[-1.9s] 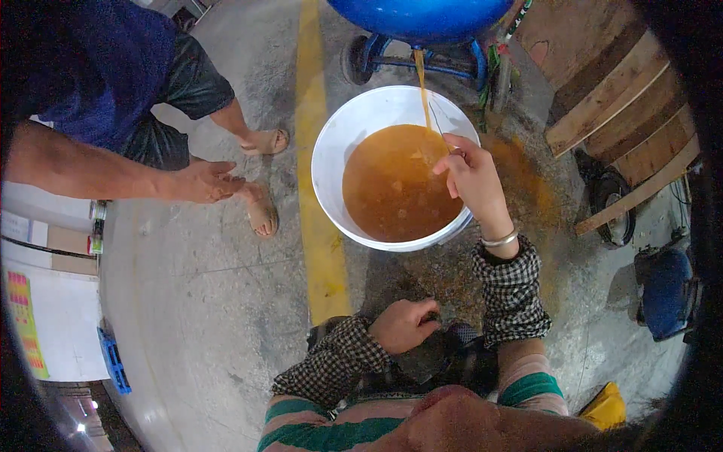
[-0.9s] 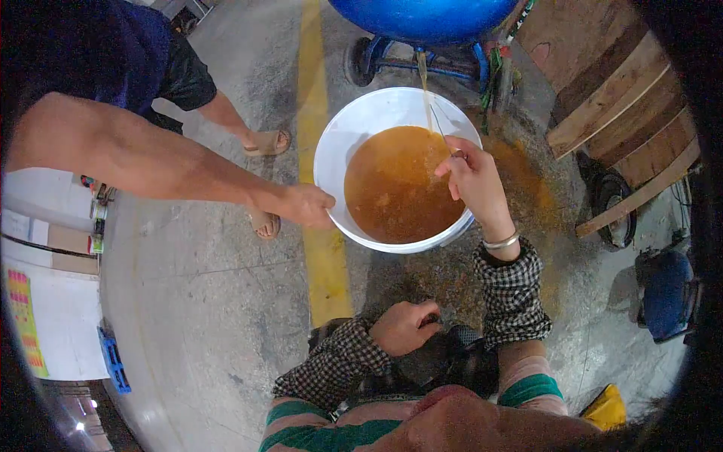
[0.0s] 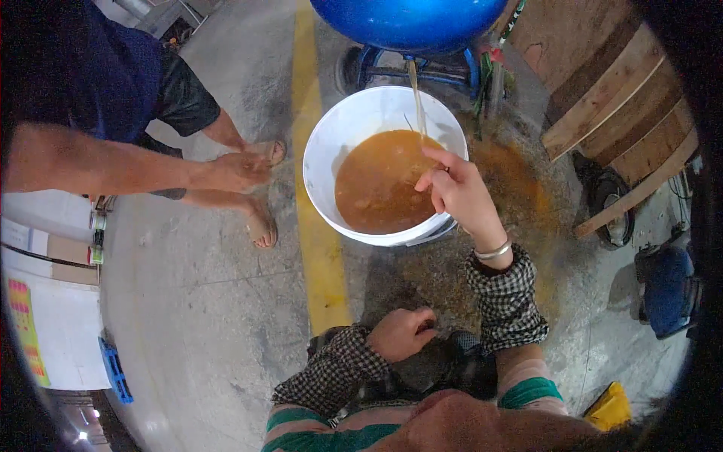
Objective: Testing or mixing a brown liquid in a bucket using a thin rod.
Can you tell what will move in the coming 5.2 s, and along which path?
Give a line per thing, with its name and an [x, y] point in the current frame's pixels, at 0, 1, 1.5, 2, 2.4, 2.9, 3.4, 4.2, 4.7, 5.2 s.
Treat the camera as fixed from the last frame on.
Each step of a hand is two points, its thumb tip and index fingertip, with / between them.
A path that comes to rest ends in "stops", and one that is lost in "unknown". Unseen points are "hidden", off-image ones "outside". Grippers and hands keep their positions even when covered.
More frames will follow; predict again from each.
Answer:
thin metal wire rod: [416, 134] [417, 140] [416, 143] [416, 146] [410, 142] [402, 138] [400, 135] [408, 135] [403, 140] [398, 146]
left hand: [435, 333]/[432, 321] [434, 334]/[431, 321] [433, 335]/[430, 322] [433, 335]/[430, 321] [424, 333]/[422, 320] [422, 328]/[418, 317] [416, 321]/[412, 316] [421, 323]/[418, 312] [430, 322]/[426, 311] [431, 324]/[430, 309]
right hand: [435, 172]/[426, 153] [437, 173]/[425, 157] [433, 175]/[425, 155] [432, 176]/[422, 158] [424, 174]/[414, 150] [405, 170]/[395, 156] [405, 170]/[397, 169] [414, 171]/[407, 165] [412, 173]/[404, 155] [418, 172]/[407, 156]

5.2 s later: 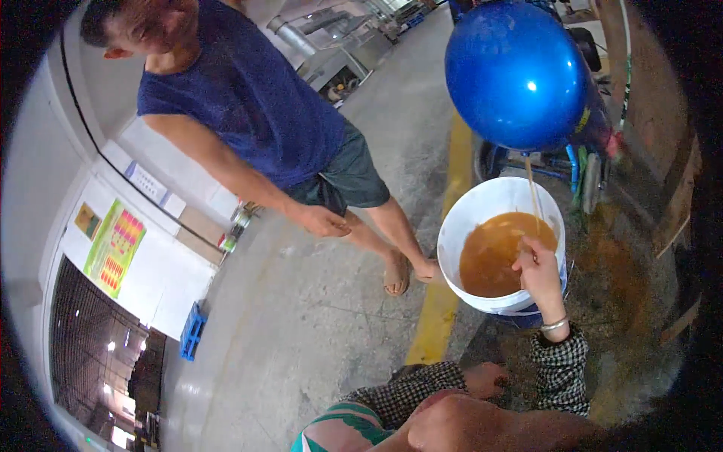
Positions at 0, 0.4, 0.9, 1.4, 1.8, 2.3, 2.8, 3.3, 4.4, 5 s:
right hand: [525, 255]/[521, 241] [529, 254]/[524, 242] [528, 254]/[523, 242] [529, 255]/[525, 242] [529, 258]/[525, 244] [532, 258]/[528, 243] [530, 255]/[531, 238] [529, 256]/[530, 238] [516, 265]/[513, 261] [519, 261]/[516, 259]

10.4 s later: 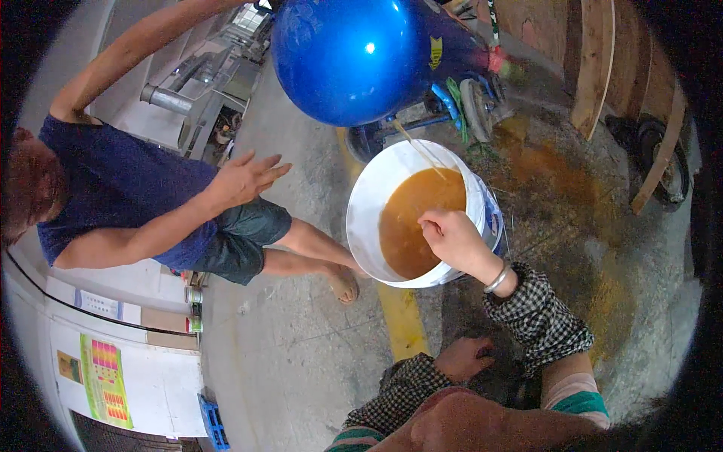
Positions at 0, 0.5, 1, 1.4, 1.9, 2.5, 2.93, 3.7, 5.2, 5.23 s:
thin metal wire rod: [413, 214] [413, 214] [414, 212] [412, 212] [413, 213] [412, 212] [415, 209] hidden [423, 201] [423, 202]
left hand: [488, 358]/[489, 347] [488, 359]/[491, 349] [489, 358]/[490, 349] [489, 358]/[489, 348] [490, 359]/[490, 349] [489, 358]/[488, 348] [462, 353]/[472, 330] [482, 325]/[478, 312] [497, 349]/[497, 337] [497, 348]/[498, 336]
right hand: [429, 224]/[427, 227] [427, 224]/[424, 226] [428, 223]/[425, 225] [428, 223]/[425, 225] [428, 223]/[426, 226] [426, 223]/[425, 226] [429, 221]/[425, 222] [437, 215]/[432, 214] stops

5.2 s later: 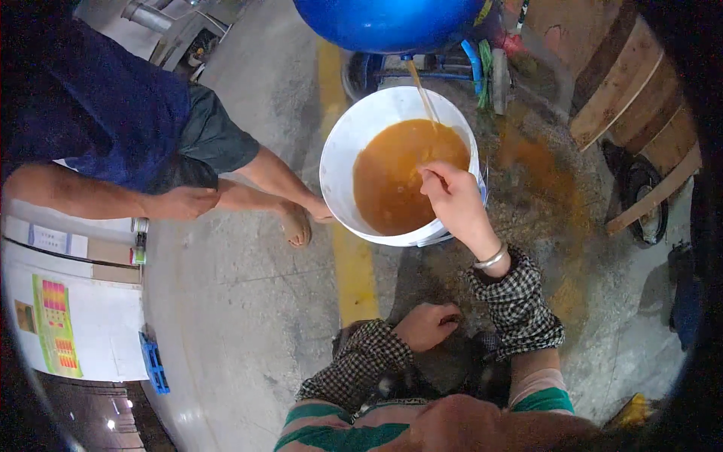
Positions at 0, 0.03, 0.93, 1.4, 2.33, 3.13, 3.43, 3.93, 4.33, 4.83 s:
thin metal wire rod: [413, 156] [414, 157] [415, 152] [416, 153] [417, 154] [417, 155] [416, 155] [428, 149] [439, 125] [439, 122]
right hand: [429, 175]/[423, 172] [429, 175]/[424, 172] [429, 175]/[422, 169] [430, 174]/[424, 169] [428, 173]/[423, 167] [429, 175]/[422, 169] [428, 174]/[422, 172] [437, 169]/[431, 165] [441, 168]/[433, 142] [441, 181]/[454, 112]

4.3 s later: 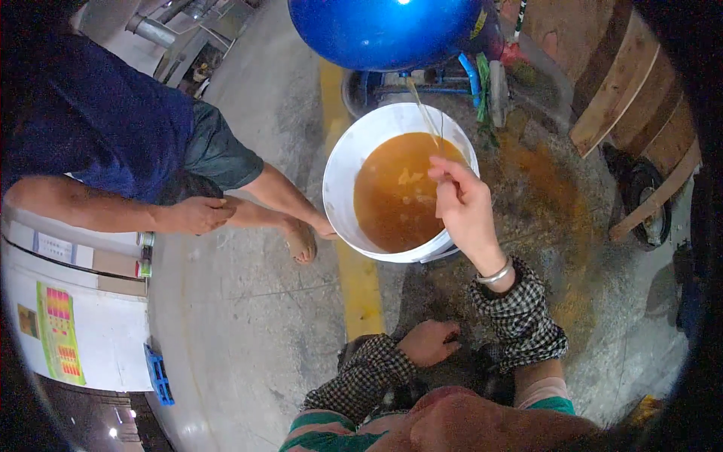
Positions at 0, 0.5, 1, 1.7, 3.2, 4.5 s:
thin metal wire rod: [441, 141] [441, 139] [454, 159] [452, 163] [401, 180] [404, 176]
right hand: [444, 184]/[436, 159] [444, 197]/[455, 129] [448, 183]/[465, 122] [499, 163]/[509, 120] [421, 199]/[411, 187] [424, 201]/[414, 193]

